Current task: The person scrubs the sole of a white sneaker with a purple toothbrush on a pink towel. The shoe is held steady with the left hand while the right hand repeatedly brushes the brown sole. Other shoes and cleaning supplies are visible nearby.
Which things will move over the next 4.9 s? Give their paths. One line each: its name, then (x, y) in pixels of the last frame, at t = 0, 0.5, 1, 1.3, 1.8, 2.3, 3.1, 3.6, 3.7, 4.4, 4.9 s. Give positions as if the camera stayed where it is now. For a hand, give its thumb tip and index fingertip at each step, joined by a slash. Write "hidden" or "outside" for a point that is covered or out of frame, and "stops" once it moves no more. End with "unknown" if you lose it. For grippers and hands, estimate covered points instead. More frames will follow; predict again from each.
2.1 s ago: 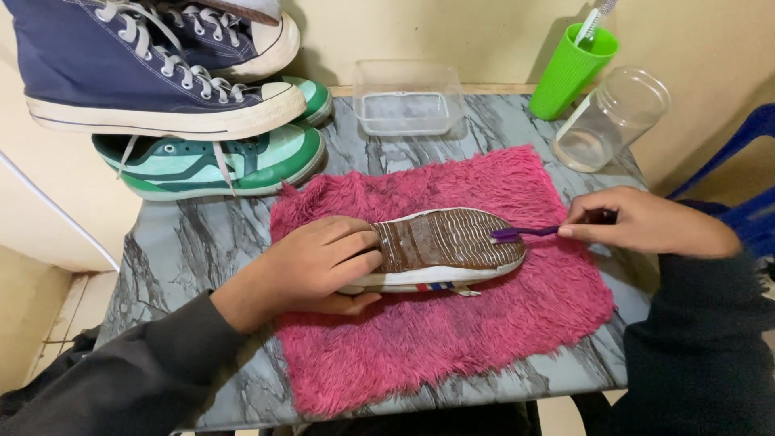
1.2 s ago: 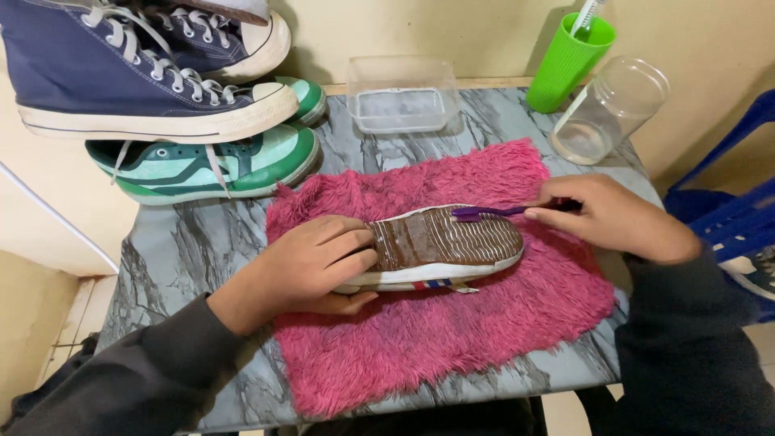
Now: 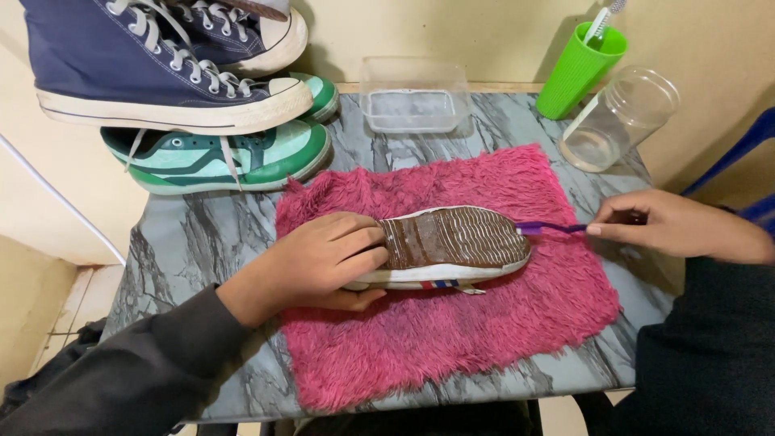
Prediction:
purple toothbrush: (572, 229) (511, 218) (510, 199) (479, 218) (470, 208) (451, 232) (442, 233) (485, 213) (466, 220) (455, 226) (454, 220)
right hand: (595, 237)/(595, 247) (531, 230)/(530, 224) (533, 205)/(534, 194) (511, 220)/(503, 206) (506, 217)/(500, 200) (484, 233)/(479, 224) (479, 235)/(471, 225) (512, 219)/(504, 210) (497, 224)/(490, 212) (490, 223)/(485, 217) (493, 229)/(483, 212)

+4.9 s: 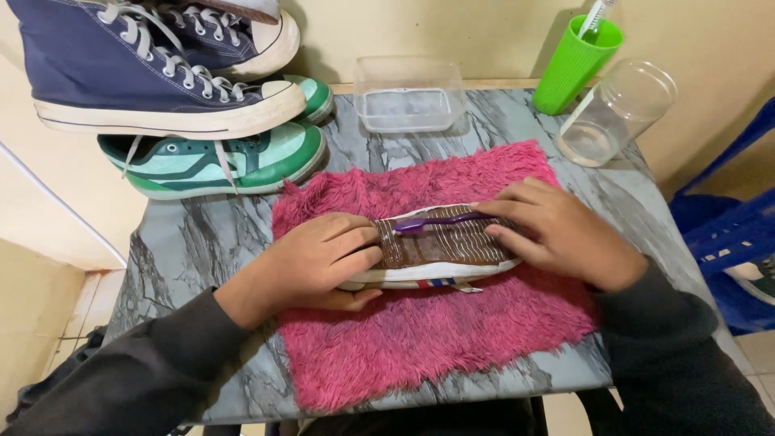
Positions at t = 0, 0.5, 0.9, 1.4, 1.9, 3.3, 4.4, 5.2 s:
purple toothbrush: (451, 220) (469, 220) (447, 233) (453, 234) (457, 253) (506, 207) (480, 203) (482, 211)
right hand: (489, 228)/(479, 211) (509, 220)/(497, 208) (486, 235)/(472, 221) (495, 238)/(479, 218) (486, 234)/(485, 229) (534, 204)/(532, 199) (529, 217)/(495, 193) (522, 219)/(492, 201)

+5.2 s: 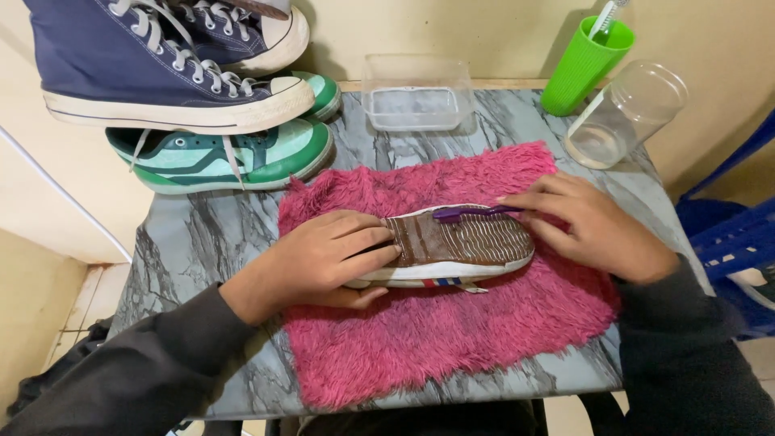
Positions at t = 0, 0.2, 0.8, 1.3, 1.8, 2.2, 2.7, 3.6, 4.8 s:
purple toothbrush: (488, 211) (478, 223) (531, 203) (541, 208) (511, 220) (486, 225) (494, 217) (548, 220) (545, 234)
right hand: (528, 219)/(499, 200) (525, 230)/(494, 211) (569, 212)/(537, 193) (586, 215)/(550, 198) (554, 222)/(521, 207) (531, 236)/(501, 211) (540, 226)/(504, 202) (590, 229)/(555, 211) (588, 240)/(553, 220)

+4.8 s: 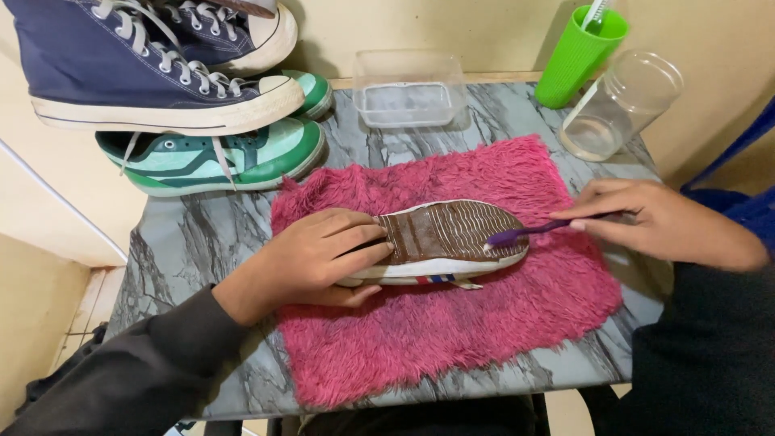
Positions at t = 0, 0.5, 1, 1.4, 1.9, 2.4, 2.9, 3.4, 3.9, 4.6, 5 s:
purple toothbrush: (541, 229) (536, 210) (507, 198) (485, 213) (457, 217) (461, 213) (486, 204) (473, 215) (461, 208) (483, 222) (476, 222)
right hand: (584, 234)/(549, 215) (573, 217)/(544, 200) (550, 207)/(527, 188) (530, 222)/(501, 204) (502, 231)/(476, 204) (506, 226)/(478, 200) (534, 215)/(502, 191) (513, 225)/(487, 202) (504, 226)/(471, 193) (528, 228)/(499, 206) (517, 231)/(489, 207)

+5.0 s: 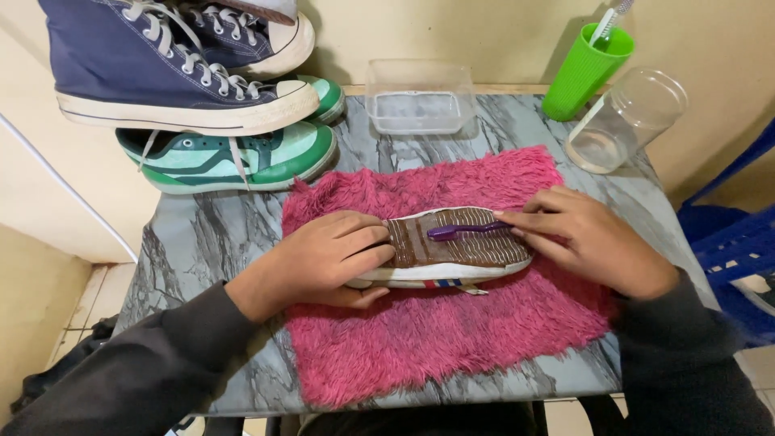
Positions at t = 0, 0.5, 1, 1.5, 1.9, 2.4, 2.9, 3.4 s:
purple toothbrush: (482, 228) (474, 243) (491, 238) (464, 206) (504, 208) (514, 200) (504, 209) (504, 201)
right hand: (523, 238)/(496, 214) (515, 250)/(483, 228) (521, 236)/(504, 223) (488, 203)/(481, 192) (520, 207)/(516, 200) (533, 199)/(531, 195) (529, 210)/(513, 205) (537, 205)/(515, 191)

